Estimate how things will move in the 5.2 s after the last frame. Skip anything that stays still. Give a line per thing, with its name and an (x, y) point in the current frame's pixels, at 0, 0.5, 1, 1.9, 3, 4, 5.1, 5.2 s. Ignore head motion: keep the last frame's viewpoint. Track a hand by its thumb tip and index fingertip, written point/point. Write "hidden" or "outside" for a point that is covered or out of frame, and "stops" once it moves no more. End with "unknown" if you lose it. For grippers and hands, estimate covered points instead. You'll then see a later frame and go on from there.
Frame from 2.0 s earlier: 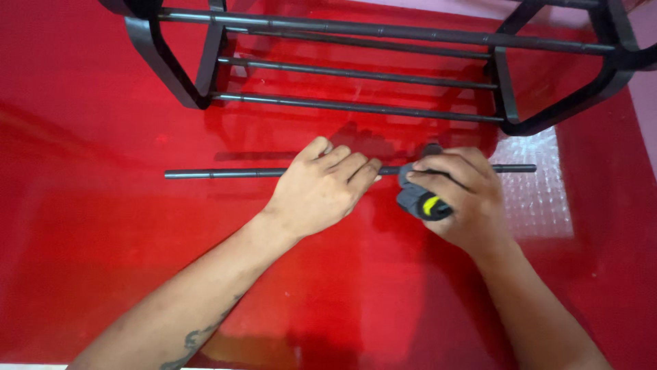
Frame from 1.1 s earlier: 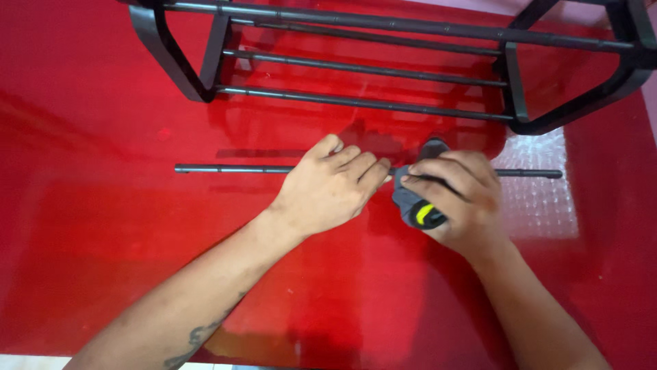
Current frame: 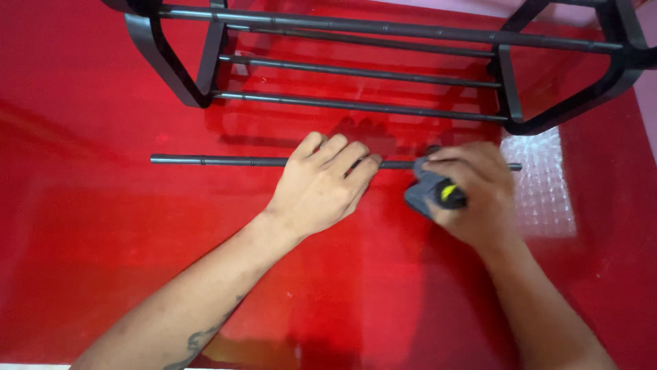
black metal rod: (337, 163) (343, 161) (351, 160) (358, 157) (332, 141) (340, 149) (346, 153) (340, 150)
gray cloth with black and yellow trim: (432, 187) (436, 180) (481, 171) (496, 172) (422, 156) (402, 174) (399, 175) (412, 169)
left hand: (365, 171)/(374, 159) (358, 169)/(375, 152) (373, 166)/(374, 152) (370, 165)/(369, 148) (348, 151)/(360, 129) (355, 161)/(363, 141) (357, 163)/(357, 143) (356, 160)/(350, 143)
right hand: (428, 184)/(429, 168) (440, 182)/(436, 158) (489, 171)/(495, 152) (489, 162)/(497, 154) (410, 153)/(419, 120) (391, 170)/(395, 152) (392, 174)/(385, 165) (393, 167)/(398, 163)

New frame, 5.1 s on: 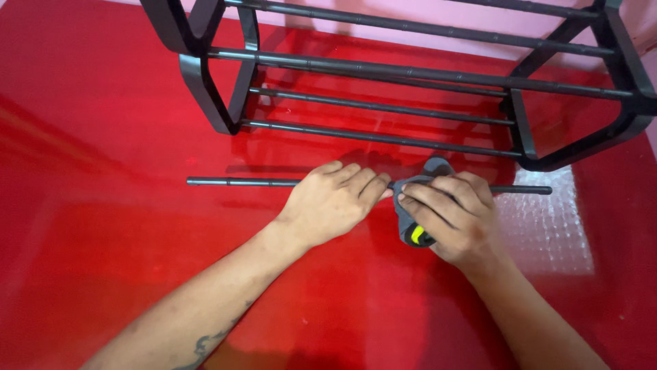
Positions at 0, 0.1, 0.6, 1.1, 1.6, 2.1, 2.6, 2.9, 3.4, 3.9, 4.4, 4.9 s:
black metal rod: (370, 185) (363, 181) (362, 185) (355, 183) (352, 184) (349, 181) (347, 177) (348, 182) (355, 185) (358, 183) (344, 180) (331, 180)
gray cloth with black and yellow trim: (419, 207) (432, 202) (431, 204) (419, 204) (412, 210) (419, 201) (428, 196) (426, 193) (416, 204) (414, 203) (440, 187) (459, 178)
left hand: (380, 194)/(380, 176) (378, 191)/(373, 176) (381, 191)/(369, 183) (382, 190)/(377, 180) (367, 195)/(377, 184) (366, 193)/(387, 171) (378, 182)/(382, 168) (376, 186)/(376, 171) (384, 185)/(385, 168) (368, 192)/(389, 156) (362, 191)/(387, 156) (352, 193)/(380, 157)
right hand: (412, 206)/(405, 197) (413, 200)/(418, 196) (417, 196)/(418, 189) (405, 203)/(409, 193) (407, 207)/(404, 193) (408, 202)/(409, 192) (422, 196)/(424, 180) (433, 196)/(426, 172) (414, 199)/(423, 179) (411, 204)/(417, 181) (447, 179)/(456, 162) (468, 168)/(475, 152)

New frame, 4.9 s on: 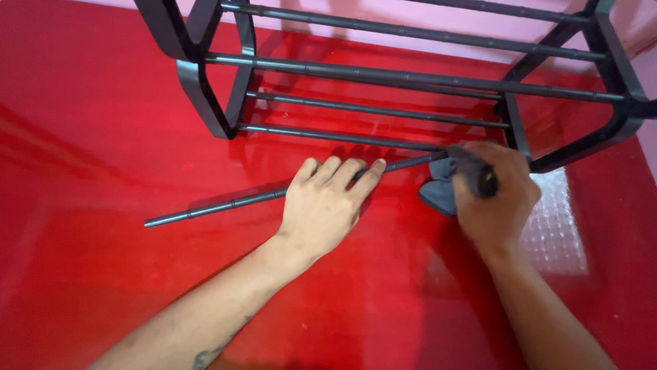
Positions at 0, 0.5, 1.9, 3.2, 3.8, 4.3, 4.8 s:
black metal rod: (328, 182) (347, 188) (383, 165) (400, 185) (400, 182) (398, 186) (394, 188)
gray cloth with black and yellow trim: (456, 180) (451, 227) (468, 189) (416, 204) stops
left hand: (350, 195)/(377, 159) (389, 212)/(397, 191) (375, 179)/(384, 165) (378, 197)/(377, 189) (376, 201)/(382, 183) (376, 201)/(380, 183) (384, 199)/(384, 185)
right hand: (464, 169)/(471, 154) (437, 222)/(439, 195) (464, 196)/(485, 152) (412, 213)/(407, 183) (413, 212)/(406, 186) (419, 211)/(411, 179) (416, 216)/(408, 187)

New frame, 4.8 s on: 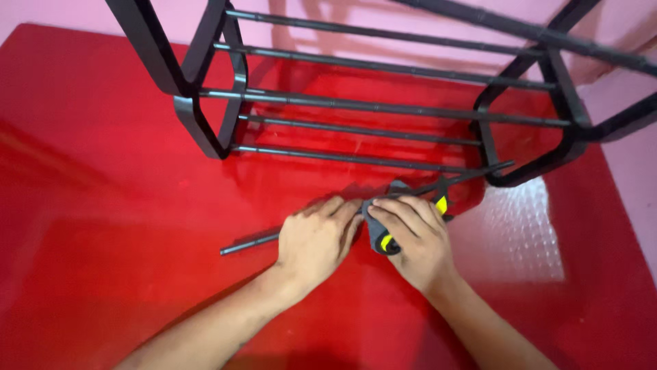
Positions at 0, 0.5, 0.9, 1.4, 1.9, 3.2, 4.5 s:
black metal rod: (366, 209) (366, 206) (370, 205) (359, 212) (370, 210) (365, 213) (343, 216)
gray cloth with black and yellow trim: (386, 221) (392, 216) (401, 216) (410, 217) (399, 221) (403, 222) (412, 213)
right hand: (388, 234)/(377, 208) (390, 229)/(381, 203) (402, 226)/(392, 199) (406, 221)/(402, 198) (392, 220)/(389, 202) (392, 227)/(385, 213) (403, 212)/(401, 202)

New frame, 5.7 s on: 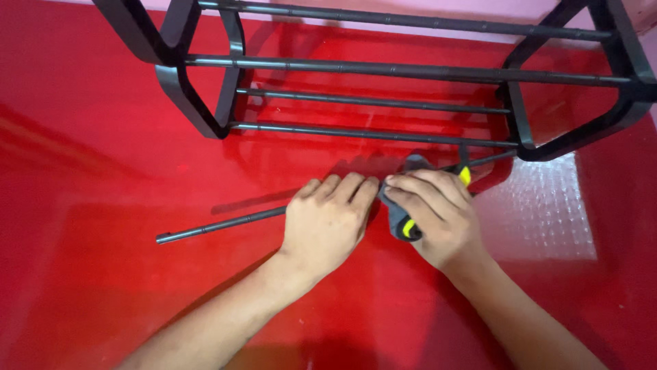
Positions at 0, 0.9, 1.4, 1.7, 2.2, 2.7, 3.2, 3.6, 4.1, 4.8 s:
black metal rod: (337, 197) (317, 195) (319, 188) (310, 195) (313, 194) (307, 193) (295, 194) (299, 195) (291, 199) (299, 196)
gray cloth with black and yellow trim: (403, 203) (429, 195) (435, 193) (419, 198) (422, 201) (420, 200) (425, 199) (442, 190) (433, 193) (476, 174)
left hand: (364, 197)/(368, 182) (370, 192)/(364, 177) (357, 193)/(375, 170) (359, 198)/(381, 175) (372, 194)/(367, 173) (355, 196)/(365, 177) (349, 201)/(365, 183) (367, 191)/(361, 185) (373, 193)/(351, 186) (370, 188)/(338, 192)
right hand: (405, 206)/(395, 187) (425, 199)/(420, 177) (428, 201)/(428, 178) (415, 201)/(412, 182) (414, 198)/(409, 190) (411, 199)/(411, 186) (416, 199)/(418, 179) (438, 180)/(439, 168) (428, 192)/(424, 174) (473, 174)/(471, 151)

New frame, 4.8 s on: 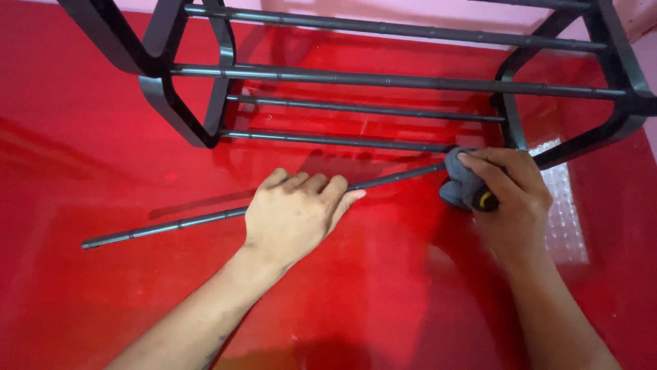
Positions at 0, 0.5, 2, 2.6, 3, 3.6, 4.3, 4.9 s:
black metal rod: (284, 202) (264, 196) (276, 192) (296, 213) (311, 210) (309, 212) (306, 215) (299, 214)
gray cloth with black and yellow trim: (465, 181) (454, 188) (454, 197) (429, 213) (479, 195) (467, 183) (444, 193) (454, 185)
left hand: (357, 194)/(325, 198) (355, 188)/(333, 188) (349, 191)/(317, 192) (390, 213)/(356, 215) (382, 209)/(352, 209) (371, 199)/(358, 184) (363, 204)/(360, 184) (350, 206)/(360, 183)
right hand: (462, 181)/(460, 157) (457, 194)/(449, 164) (431, 203)/(429, 189) (394, 206)/(416, 197) (448, 181)/(465, 185) (470, 183)/(485, 156) (459, 174)/(469, 157) (467, 167)/(478, 151)

